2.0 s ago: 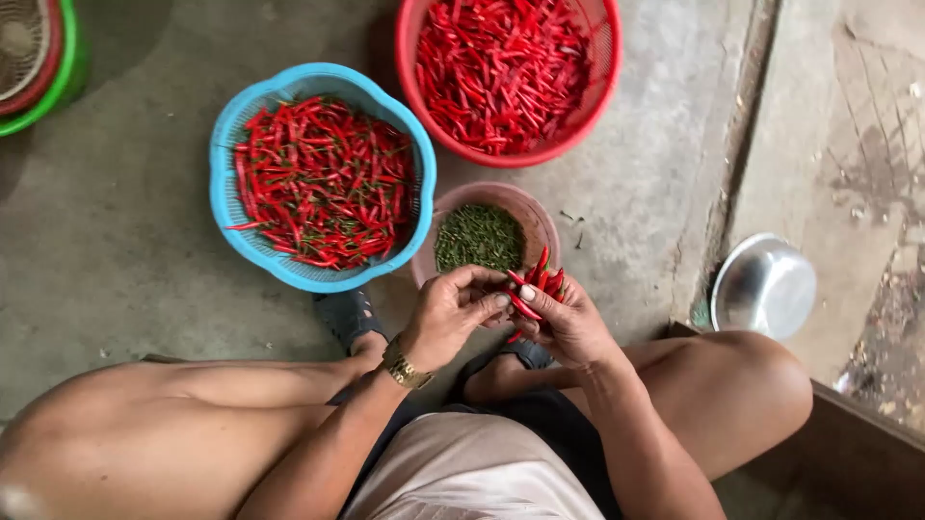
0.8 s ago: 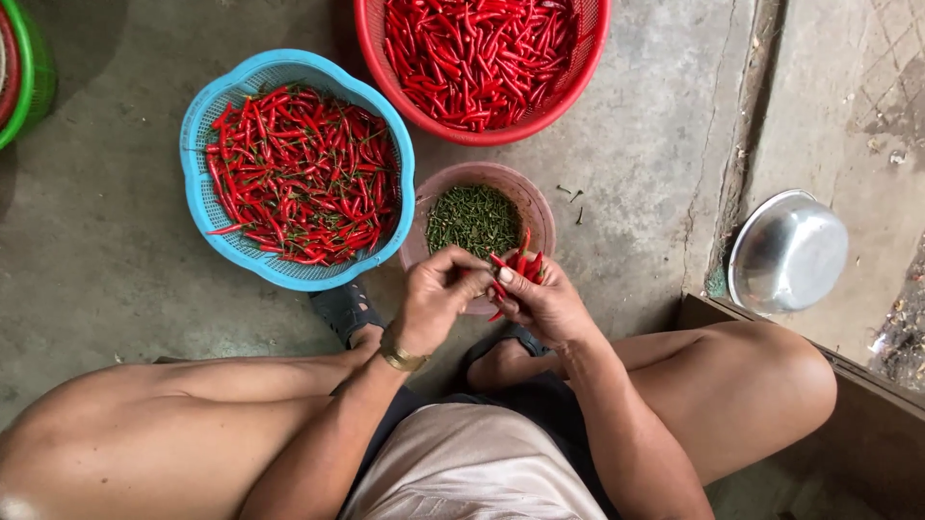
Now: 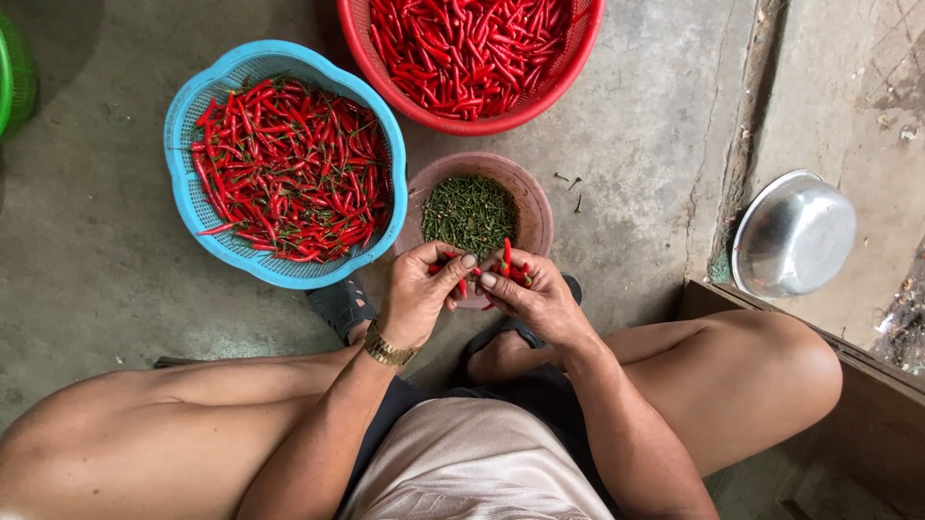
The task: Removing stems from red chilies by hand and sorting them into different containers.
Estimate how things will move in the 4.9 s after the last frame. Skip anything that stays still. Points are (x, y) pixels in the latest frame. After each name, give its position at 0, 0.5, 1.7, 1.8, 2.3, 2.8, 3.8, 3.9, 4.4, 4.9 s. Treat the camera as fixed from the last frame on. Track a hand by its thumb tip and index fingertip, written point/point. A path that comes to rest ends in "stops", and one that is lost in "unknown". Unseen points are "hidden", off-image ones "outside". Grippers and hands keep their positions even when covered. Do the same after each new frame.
handful of red chilies: (510, 269) (502, 267) (509, 267) (510, 264) (508, 278) (501, 292) (509, 268) (512, 268) (507, 275) (517, 266)
bunch of stemless red chilies: (451, 276) (454, 274) (446, 275) (455, 272) (437, 266) (448, 276) (443, 262) (442, 268) (437, 261) (434, 265)
left hand: (472, 260)/(469, 264) (483, 271)/(481, 265) (483, 267)/(479, 261) (449, 243)/(450, 250) (462, 254)/(458, 256) (464, 246)/(461, 261) (456, 255)/(459, 254) (475, 264)/(472, 257) (460, 251)/(456, 251) (432, 229)/(435, 241)
right hand: (483, 278)/(484, 280) (474, 275)/(483, 287) (488, 272)/(489, 276) (492, 268)/(490, 273) (481, 278)/(476, 288) (472, 294)/(464, 301) (492, 259)/(483, 265) (488, 263)/(482, 270) (485, 267)/(479, 283) (491, 262)/(493, 266)

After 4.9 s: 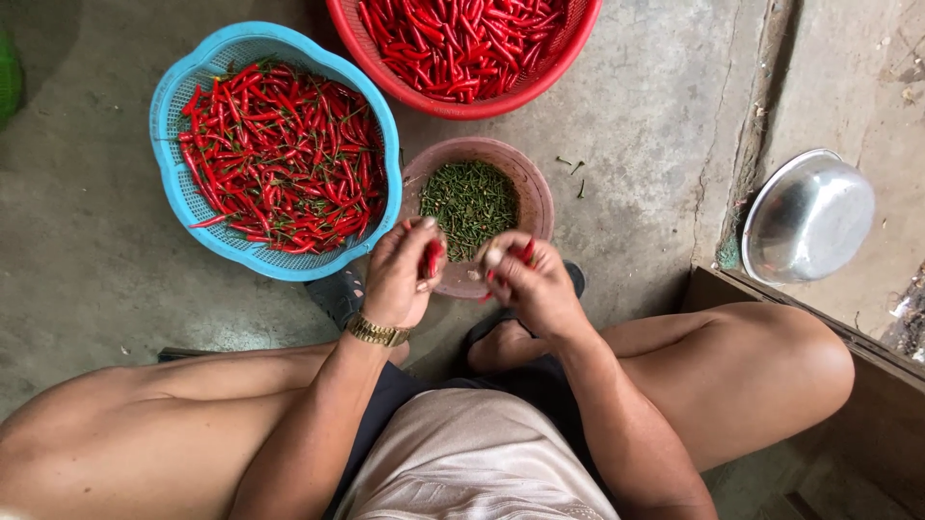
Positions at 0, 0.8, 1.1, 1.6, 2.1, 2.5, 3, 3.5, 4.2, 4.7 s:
handful of red chilies: (517, 257) (510, 256) (515, 257) (511, 252) (511, 257) (507, 265) (503, 266) (502, 269) (487, 262) (491, 288)
bunch of stemless red chilies: hidden hidden hidden hidden (463, 247) (453, 245) (450, 244) (455, 239) (442, 239) (443, 245)
left hand: (429, 220)/(433, 232) (463, 245)/(455, 248) (453, 234)/(452, 238) (447, 203)/(445, 206) (467, 243)/(464, 240) (446, 226)/(448, 224) (466, 240)/(468, 234) (444, 224)/(450, 223) (462, 238)/(464, 239) (480, 245)/(479, 238)
right hand: (490, 254)/(493, 257) (486, 251)/(482, 266) (484, 251)/(481, 259) (491, 244)/(489, 248) (483, 250)/(476, 258) (477, 264)/(472, 273) (469, 271)/(467, 266) (482, 261)/(473, 268) (487, 251)/(475, 258) (490, 244)/(486, 281)

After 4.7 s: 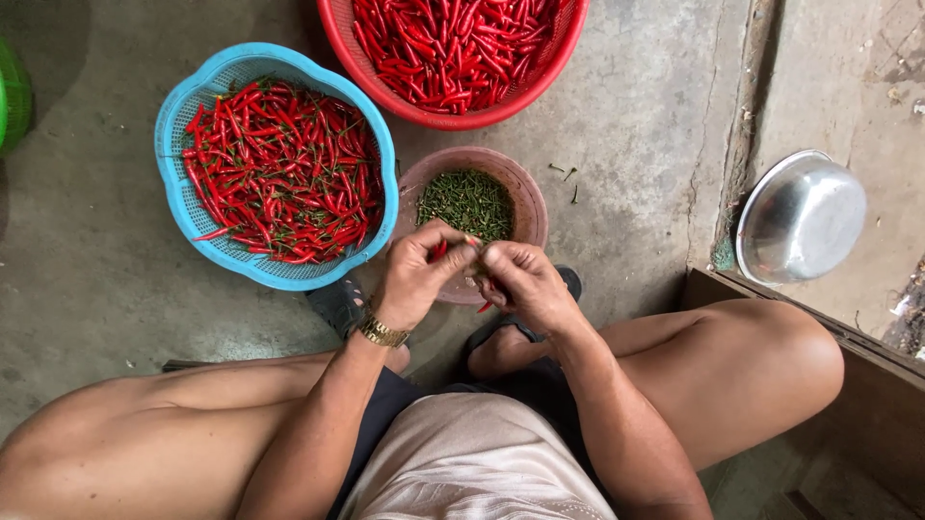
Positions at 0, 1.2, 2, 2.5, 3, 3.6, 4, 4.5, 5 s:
handful of red chilies: (488, 292) (507, 270) (504, 267) (497, 282) (504, 294) (503, 290) (511, 262) (471, 243) hidden
bunch of stemless red chilies: (441, 250) (476, 258) hidden hidden hidden hidden hidden hidden hidden
left hand: (477, 250)/(477, 243) (499, 269)/(500, 256) (495, 255)/(486, 248) (481, 240)/(474, 229) (457, 224)/(458, 219) (442, 213)/(447, 214) (503, 261)/(491, 254) (460, 223)/(450, 222) (423, 50)/(421, 35)
right hand: (487, 248)/(483, 285) (537, 217)/(504, 200) (511, 236)/(502, 189) (488, 240)/(480, 237) (492, 241)/(488, 247) (515, 230)/(511, 234) (533, 212)/(530, 217) (489, 249)/(484, 257) (535, 218)/(530, 214)

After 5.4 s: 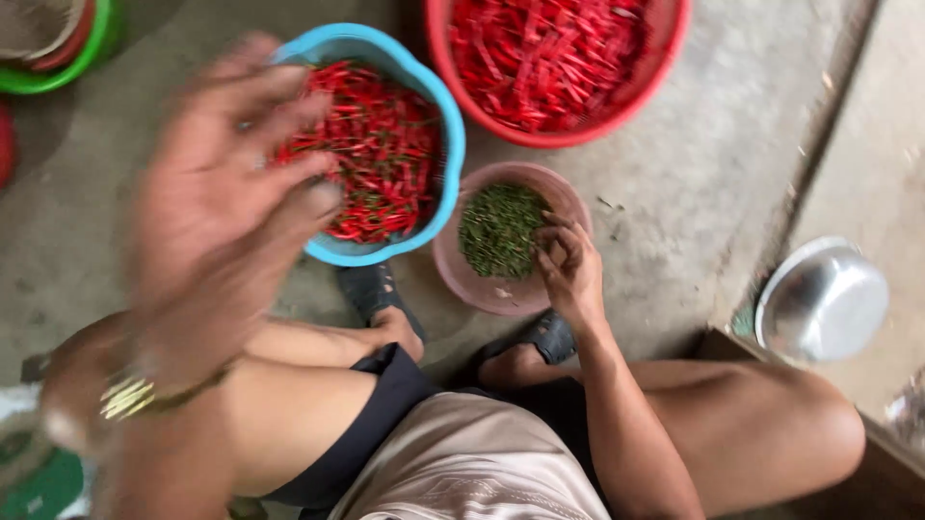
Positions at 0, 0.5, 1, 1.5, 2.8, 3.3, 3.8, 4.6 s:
handful of red chilies: hidden hidden hidden (359, 218) (543, 319) (539, 314) stops
left hand: (333, 211)/(287, 79) (165, 247)/(72, 180) (161, 297)/(90, 225) (179, 315)/(118, 245) (514, 275)/(515, 281) (522, 274)/(527, 272) (524, 280)/(518, 274) (536, 285)/(538, 272)
right hand: (535, 256)/(535, 240) (377, 248)/(345, 237) (394, 232)/(374, 234) (368, 213)/(352, 205) (540, 295)/(533, 295) (533, 283)/(527, 286) (538, 281)/(532, 279) (532, 278)/(529, 289)

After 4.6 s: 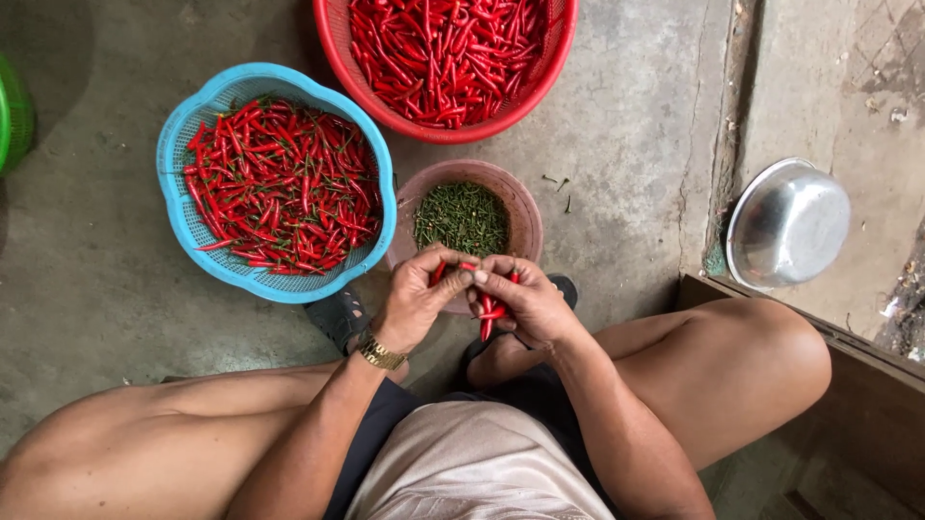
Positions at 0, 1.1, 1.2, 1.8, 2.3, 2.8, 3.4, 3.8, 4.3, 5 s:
handful of red chilies: (490, 305) (484, 304) (484, 305) (491, 283) (494, 287) (508, 272) (498, 277) (500, 275) (515, 275) (497, 275)
bunch of stemless red chilies: (441, 272) (434, 262) (435, 263) (441, 273) (426, 260) (442, 275) (408, 256) (409, 265) (424, 244) hidden
left hand: (481, 276)/(482, 263) (439, 250)/(447, 256) (445, 250)/(452, 258) (449, 257)/(455, 262) (446, 256)/(446, 256) (474, 278)/(466, 271) (437, 254)/(430, 253) (441, 257)/(427, 262) (423, 214)/(429, 224) (464, 270)/(459, 270)
right hand: (478, 270)/(478, 281) (470, 284)/(473, 291) (470, 284)/(473, 291) (495, 258)/(491, 254) (479, 272)/(478, 276) (512, 238)/(508, 239) (473, 274)/(471, 277) (476, 275)/(477, 278) (484, 269)/(485, 272) (498, 247)/(495, 248)

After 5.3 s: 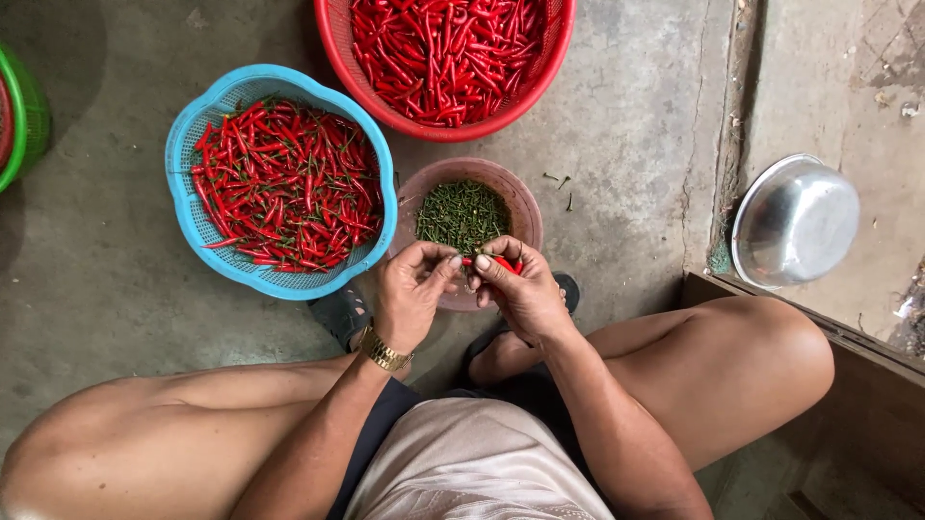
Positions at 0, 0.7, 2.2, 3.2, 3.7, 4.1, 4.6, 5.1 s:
handful of red chilies: (500, 266) (501, 266) (488, 284) (489, 277) (486, 281) (490, 282) (499, 273) (481, 284)
left hand: (458, 261)/(456, 259) (435, 240)/(441, 238) (449, 250)/(450, 247) (457, 257)/(454, 248) (460, 254)/(462, 258) (480, 258)/(475, 256) (475, 190)/(478, 193) (460, 255)/(462, 260)
right hand: (481, 258)/(482, 258) (477, 255)/(478, 261) (485, 254)/(476, 281) (491, 247)/(485, 262) (481, 255)/(482, 275) (490, 245)/(487, 268) (495, 251)/(505, 191) (480, 262)/(471, 272)

